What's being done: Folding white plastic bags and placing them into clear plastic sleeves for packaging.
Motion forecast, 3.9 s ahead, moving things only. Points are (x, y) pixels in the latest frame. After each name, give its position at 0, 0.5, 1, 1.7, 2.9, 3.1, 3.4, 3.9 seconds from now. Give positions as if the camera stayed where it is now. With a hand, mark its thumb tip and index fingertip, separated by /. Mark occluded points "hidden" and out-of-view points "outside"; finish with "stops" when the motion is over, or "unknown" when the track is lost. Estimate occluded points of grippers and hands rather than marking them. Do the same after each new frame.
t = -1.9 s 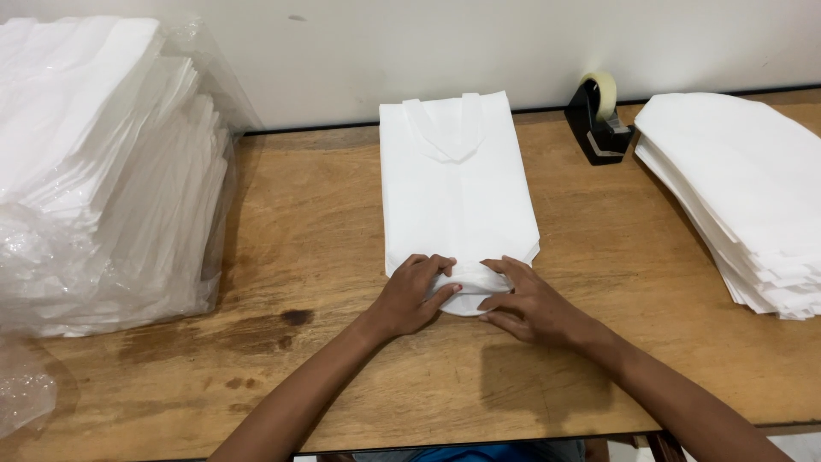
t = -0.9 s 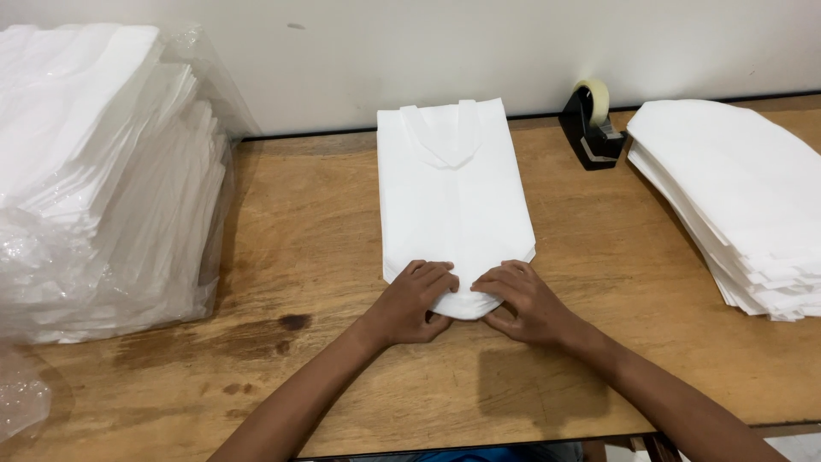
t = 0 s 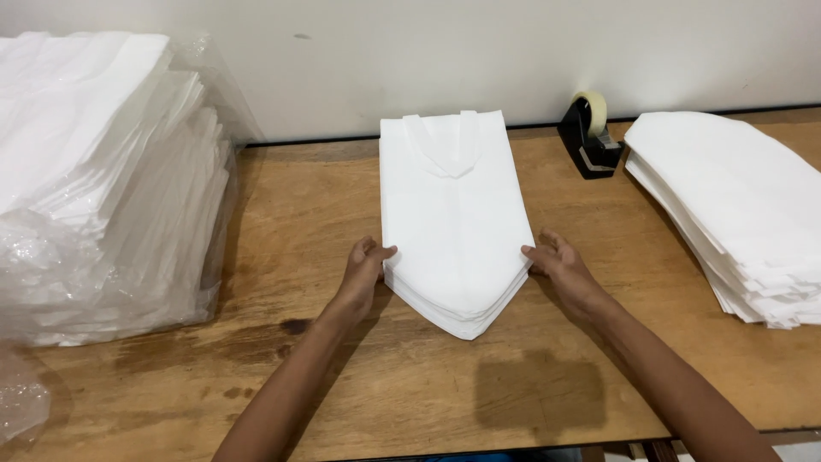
stack of white bags: (455, 221) (456, 221) (456, 226) (545, 190) (529, 218) stops
left hand: (394, 246)/(365, 240) (405, 228)/(397, 229) (409, 222)/(394, 227) (497, 197)/(475, 196) (445, 193)/(441, 181) (365, 194)/(368, 181) (122, 236)/(137, 214) outside
right hand: (519, 249)/(545, 233) (522, 206)/(515, 226) (504, 211)/(509, 227) (596, 182)/(590, 205) (553, 193)/(581, 170) (485, 184)/(492, 165) (293, 197)/(286, 161) outside

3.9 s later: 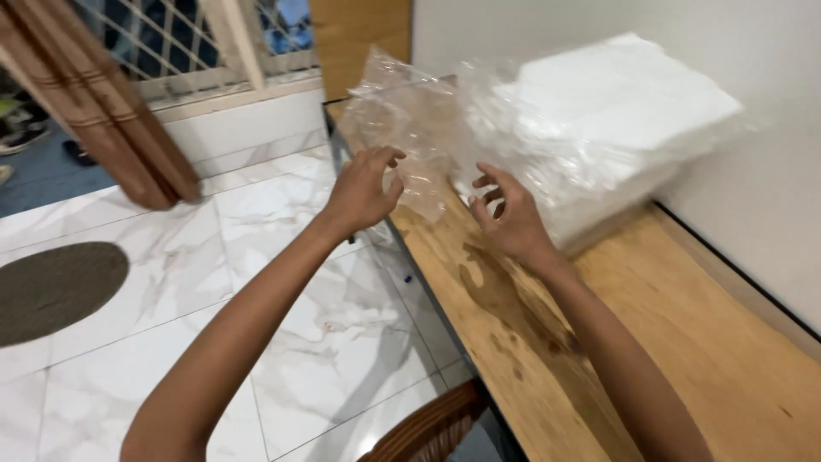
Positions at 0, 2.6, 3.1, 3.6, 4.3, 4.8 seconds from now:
clear plastic sleeve: (404, 128) hidden outside outside (724, 372) (704, 379)

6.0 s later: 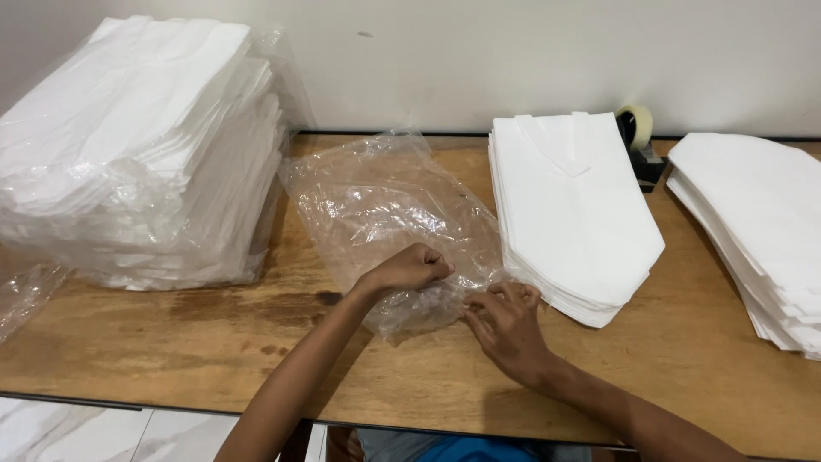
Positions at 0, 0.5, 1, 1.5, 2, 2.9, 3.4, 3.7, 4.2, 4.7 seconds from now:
clear plastic sleeve: (395, 231) (397, 225) (389, 231) (390, 231) (404, 235) (403, 248) (392, 248) (396, 249) (381, 222) (378, 220)
left hand: (454, 267)/(428, 278) (428, 244)/(422, 262) (440, 256)/(439, 269) (440, 249)/(433, 265) (413, 226)/(422, 240) (447, 302)/(457, 285) (446, 300)/(451, 298) (439, 316)/(448, 313) (420, 310)/(431, 298) (397, 281)/(394, 273)
right hand: (459, 321)/(463, 305) (475, 324)/(474, 303) (453, 315)/(463, 288) (457, 326)/(464, 300) (456, 353)/(459, 302) (470, 315)/(472, 300) (373, 225)/(371, 194) (344, 193)/(354, 151) (306, 157)/(336, 90) (296, 153)/(330, 110)

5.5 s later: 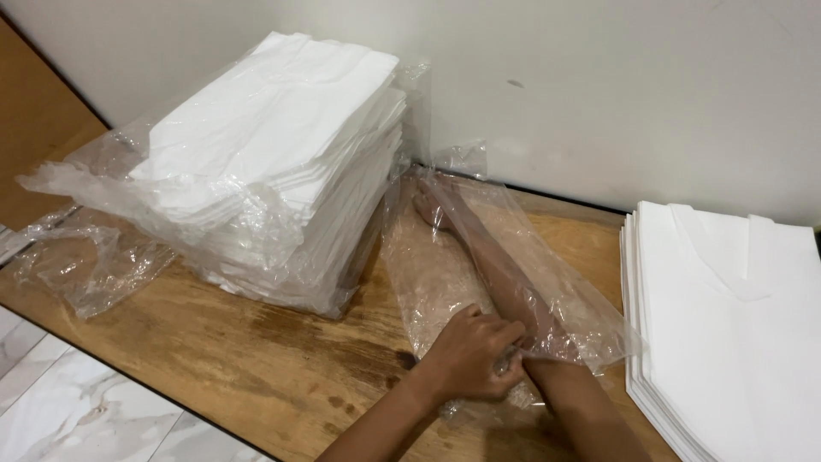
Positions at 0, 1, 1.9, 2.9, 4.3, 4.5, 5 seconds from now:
clear plastic sleeve: (494, 276) (505, 282) (521, 294) (515, 294) (492, 276) stops
white bag with handles: hidden hidden (763, 356) outside outside outside outside
left hand: (516, 358)/(517, 347) (521, 323)/(526, 321) (557, 362)/(556, 357) (553, 353)/(549, 350) (541, 344)/(533, 318) (532, 374)/(530, 319) (515, 407)/(540, 325)
right hand: (415, 196)/(414, 175) (530, 386)/(520, 346) (709, 448)/(731, 409) (578, 460)/(567, 440) (581, 320)/(572, 325) (594, 337)/(585, 351) (617, 347)/(600, 342)

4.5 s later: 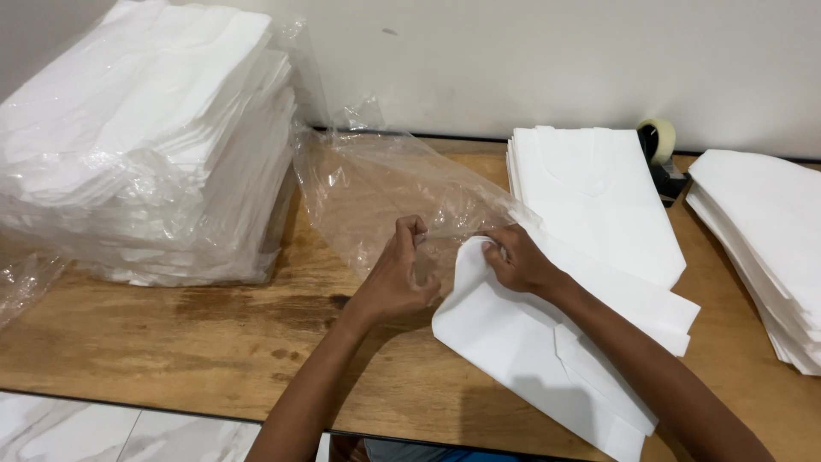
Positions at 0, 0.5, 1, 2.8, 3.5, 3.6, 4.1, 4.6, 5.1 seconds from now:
white bag with handles: (561, 336) (562, 336) (560, 334) (457, 273) (394, 214) (389, 209) stops
left hand: (437, 278)/(427, 233) (432, 313)/(440, 240) (416, 325)/(438, 238) (463, 303)/(449, 235) (456, 279)/(465, 261) (457, 278)/(464, 260) (456, 279)/(465, 258) (460, 281)/(468, 264) (467, 290)/(471, 275)
right hand: (485, 240)/(482, 255) (500, 241)/(489, 243) (478, 244)/(472, 239) (452, 214)/(430, 204) (382, 222)/(376, 200) (374, 214)/(368, 192) (394, 213)/(385, 190) (503, 297)/(493, 285) (564, 319)/(553, 286)

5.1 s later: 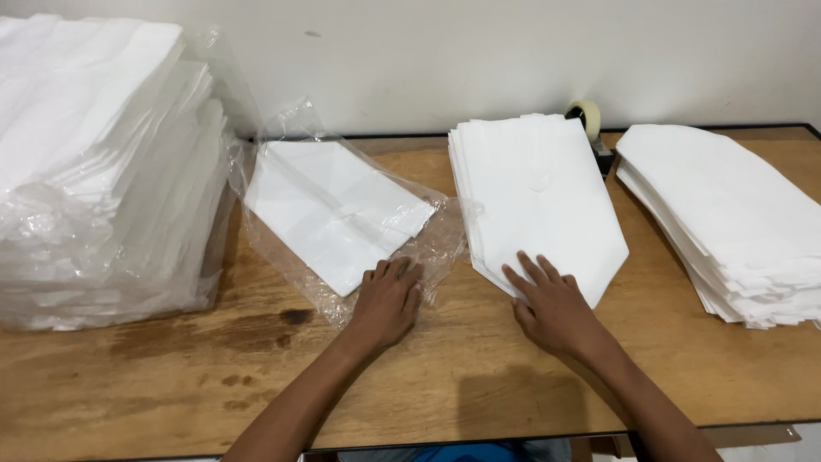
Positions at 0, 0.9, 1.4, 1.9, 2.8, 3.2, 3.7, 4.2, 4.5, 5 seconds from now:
white bag with handles: (539, 208) (528, 319) (468, 307) (406, 272) (355, 219) (329, 211) (331, 209) (339, 211) stops
white bag with handles: hidden hidden hidden hidden hidden hidden hidden (536, 202) (541, 206) (550, 244)
left hand: (418, 286)/(422, 270) (379, 247)/(394, 225) (399, 262)/(412, 240) (403, 266)/(417, 248) (407, 270)/(422, 253) (403, 269)/(417, 253) (403, 268)/(416, 251) (416, 275)/(427, 265) (424, 281)/(433, 275) (420, 277)/(429, 268)
right hand: (514, 301)/(502, 271) (410, 296)/(413, 293) (384, 227)/(384, 215) (353, 199)/(372, 173) (369, 260)/(350, 231) (318, 233)/(309, 209) (355, 245)/(341, 216) (481, 277)/(470, 267) (510, 289)/(504, 258) (520, 325)/(501, 292)

